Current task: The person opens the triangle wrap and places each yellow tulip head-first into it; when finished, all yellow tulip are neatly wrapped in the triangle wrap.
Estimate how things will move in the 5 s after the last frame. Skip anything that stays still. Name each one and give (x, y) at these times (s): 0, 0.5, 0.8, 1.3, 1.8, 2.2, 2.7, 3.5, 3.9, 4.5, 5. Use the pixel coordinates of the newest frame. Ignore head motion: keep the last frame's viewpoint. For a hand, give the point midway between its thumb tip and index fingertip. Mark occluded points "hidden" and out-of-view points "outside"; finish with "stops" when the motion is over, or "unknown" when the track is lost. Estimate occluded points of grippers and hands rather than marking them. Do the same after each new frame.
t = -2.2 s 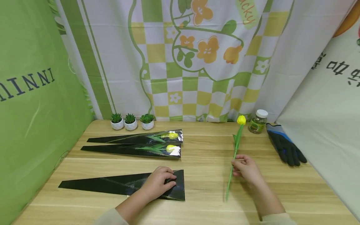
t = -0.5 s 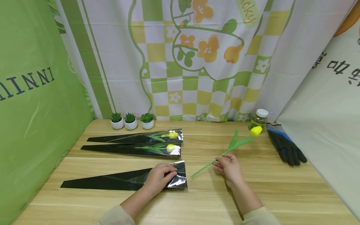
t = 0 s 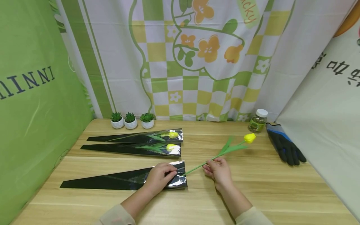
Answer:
yellow tulip with green stem: (218, 156) (210, 159) (208, 160) (206, 164) (205, 167) (204, 167) (205, 168) (206, 169) (206, 171) (193, 174) (189, 175)
right hand: (212, 159) (202, 163) (199, 165) (200, 166) (201, 169) (203, 170) (211, 160) (213, 168) (213, 170) (201, 174) (197, 174)

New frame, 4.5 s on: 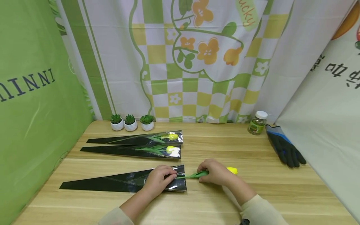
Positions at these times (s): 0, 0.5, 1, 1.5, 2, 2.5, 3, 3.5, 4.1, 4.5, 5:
yellow tulip with green stem: (193, 176) (189, 177) (188, 179) (188, 178) (186, 178) (175, 178) (164, 179) (154, 180) (152, 180) (147, 180) (141, 180)
right hand: (200, 176) (197, 176) (213, 167) (226, 172) (224, 174) (213, 175) (202, 175) (196, 175) (195, 175) (190, 175) (186, 176)

